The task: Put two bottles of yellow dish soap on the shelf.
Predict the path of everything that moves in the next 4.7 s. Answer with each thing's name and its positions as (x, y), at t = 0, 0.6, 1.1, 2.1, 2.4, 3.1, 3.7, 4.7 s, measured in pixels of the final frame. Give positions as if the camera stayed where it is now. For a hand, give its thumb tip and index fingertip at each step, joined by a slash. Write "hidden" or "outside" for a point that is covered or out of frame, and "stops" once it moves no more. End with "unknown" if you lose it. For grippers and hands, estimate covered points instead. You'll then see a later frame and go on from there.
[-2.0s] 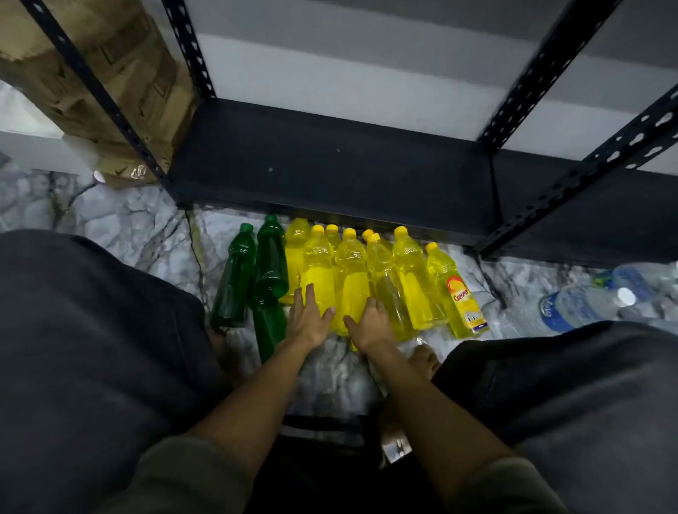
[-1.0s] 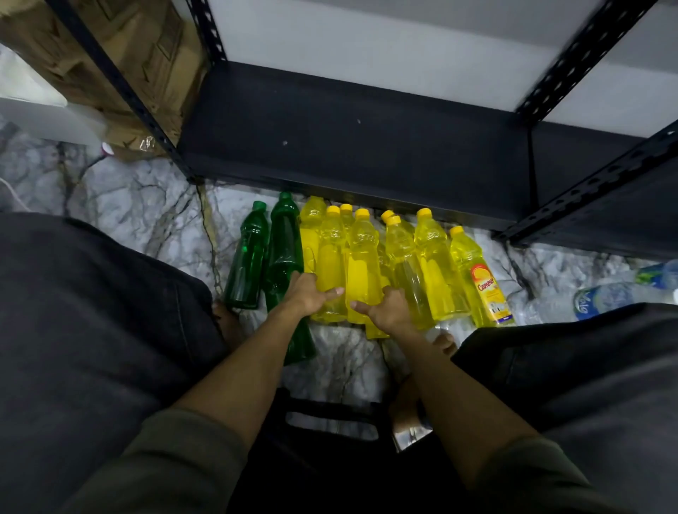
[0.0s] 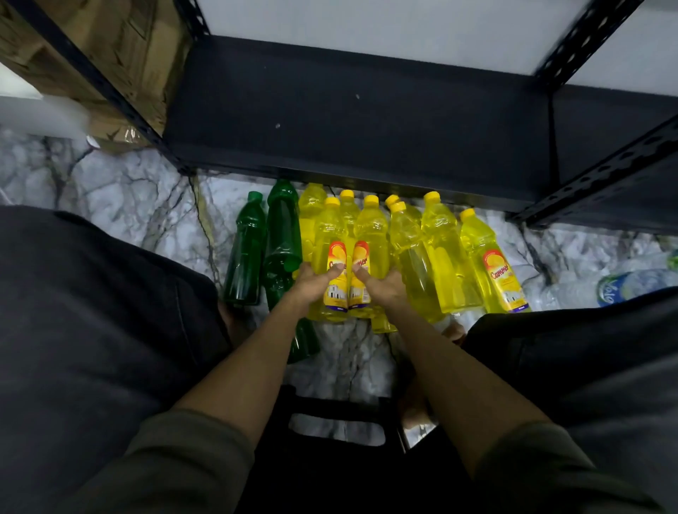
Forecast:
yellow dish soap bottle: (332, 260) (347, 227) outside hidden hidden hidden outside outside
yellow dish soap bottle: (369, 256) (401, 235) outside hidden hidden hidden outside outside
left hand: (344, 259)/(312, 262) (354, 235)/(324, 224) outside unknown
right hand: (351, 262)/(381, 268) (390, 245)/(397, 245) outside unknown

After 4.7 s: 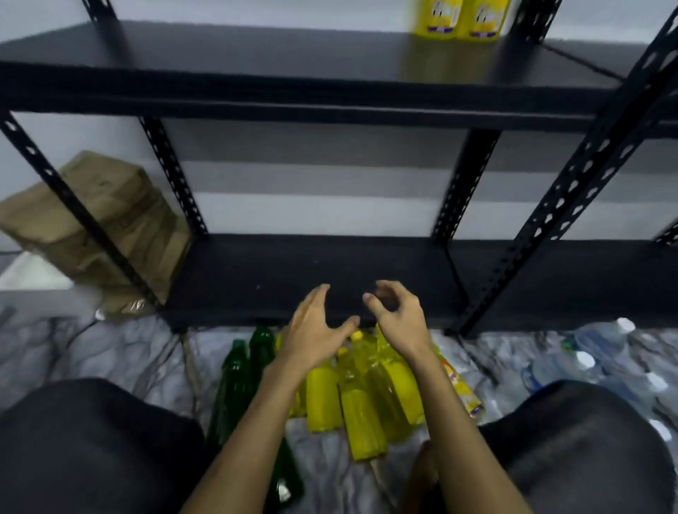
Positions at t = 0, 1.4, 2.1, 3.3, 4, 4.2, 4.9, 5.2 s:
yellow dish soap bottle: (323, 394) (323, 394) (322, 412) (322, 419) (313, 388) (311, 349) (357, 86) outside
yellow dish soap bottle: (360, 408) (360, 408) (355, 423) (354, 430) (353, 389) (356, 348) (445, 89) outside
left hand: (358, 316)/(325, 282) (335, 437)/(319, 412) (332, 462)/(308, 450) (338, 424)/(325, 430) (327, 372)/(324, 381) (327, 333)/(322, 339) (402, 45)/(384, 69) outside
right hand: (363, 296)/(372, 289) (347, 449)/(365, 417) (354, 453)/(375, 432) (343, 424)/(351, 422) (344, 368)/(355, 378) (348, 338)/(348, 343) (452, 58)/(441, 72) outside

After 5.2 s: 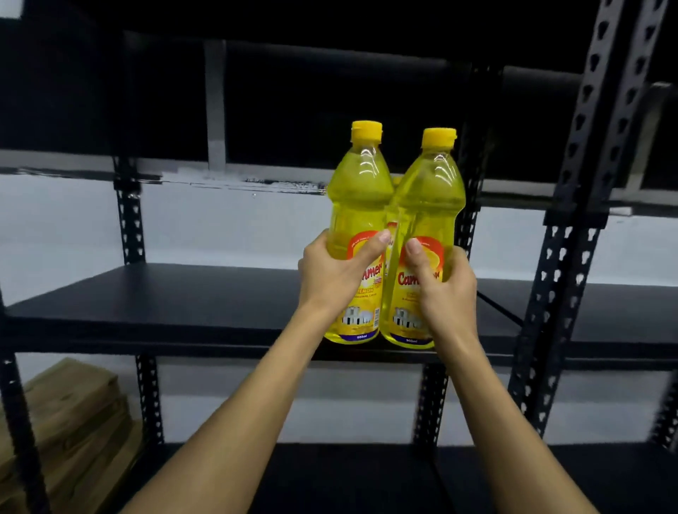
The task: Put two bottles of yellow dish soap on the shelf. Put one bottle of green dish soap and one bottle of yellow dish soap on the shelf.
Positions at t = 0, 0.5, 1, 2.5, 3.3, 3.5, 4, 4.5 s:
yellow dish soap bottle: (358, 235) (384, 250) (387, 238) (395, 250) stops
yellow dish soap bottle: (424, 240) (435, 254) (430, 241) (431, 251) stops
left hand: (388, 232)/(370, 235) (410, 246)/(383, 246) (405, 237)/(385, 239) (390, 299)/(373, 299) outside outside outside outside
right hand: (414, 238)/(423, 238) (431, 250)/(444, 249) (426, 240)/(432, 239) (415, 298)/(422, 304) outside/(341, 510) outside outside outside

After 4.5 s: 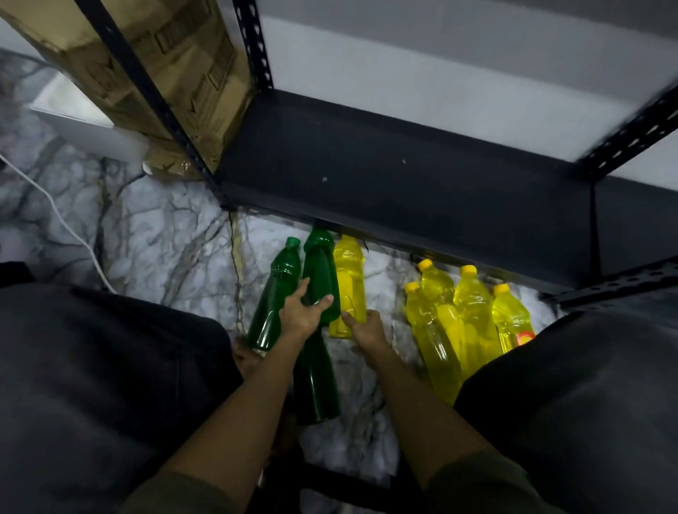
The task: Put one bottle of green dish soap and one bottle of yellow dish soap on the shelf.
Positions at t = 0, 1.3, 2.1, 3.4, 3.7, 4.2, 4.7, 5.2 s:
green dish soap bottle: (321, 276) (359, 329) (361, 343) (391, 326) (500, 304) hidden hidden hidden
yellow dish soap bottle: (349, 286) (385, 348) (387, 348) (447, 304) (579, 264) hidden hidden hidden
left hand: (333, 297)/(306, 280) (373, 371)/(330, 348) (372, 362)/(348, 340) (410, 294)/(387, 283) (510, 254)/(458, 235) unknown
right hand: (344, 311)/(356, 315) (372, 386)/(413, 370) (373, 365)/(392, 348) (433, 308)/(437, 306) (543, 276)/(539, 268) unknown

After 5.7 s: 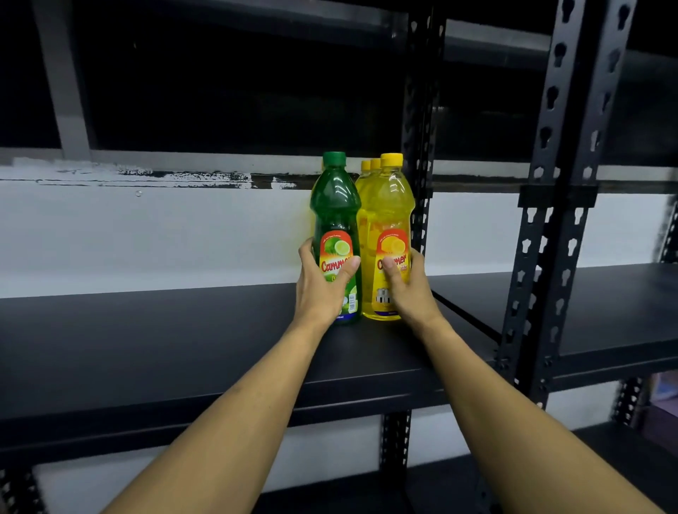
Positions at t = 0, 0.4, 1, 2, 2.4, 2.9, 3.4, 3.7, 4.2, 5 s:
left hand: (357, 257)/(317, 240) (335, 310)/(305, 295) outside/(283, 437) outside outside outside outside outside outside outside
right hand: (385, 258)/(397, 250) (387, 315)/(401, 308) (342, 497)/(367, 419) outside outside outside outside outside outside outside

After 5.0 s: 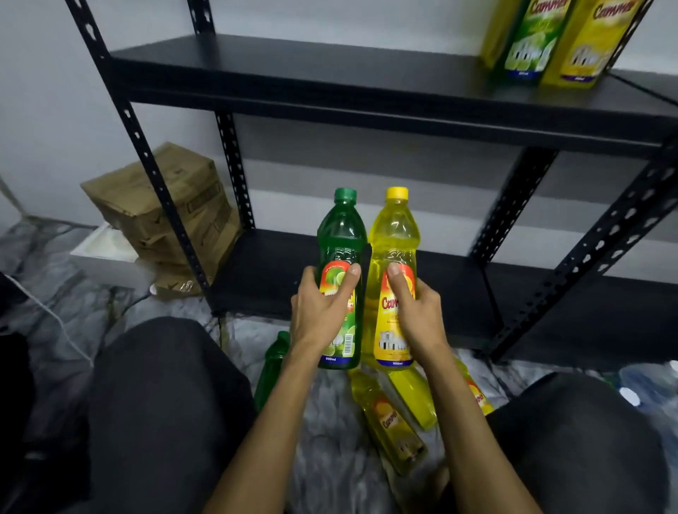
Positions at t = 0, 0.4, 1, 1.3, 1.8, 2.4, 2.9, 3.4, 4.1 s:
green dish soap bottle: (341, 280) (379, 150) outside outside outside outside outside outside outside
yellow dish soap bottle: (393, 279) (455, 144) outside outside outside outside outside outside outside
left hand: (358, 264)/(331, 276) (399, 153)/(370, 164) outside outside (449, 2)/outside (436, 10)/outside (436, 12)/outside (438, 8)/outside (418, 66)/(398, 70)
right hand: (391, 267)/(381, 283) (446, 158)/(429, 182) outside outside outside (453, 1)/outside outside outside (433, 65)/(442, 73)

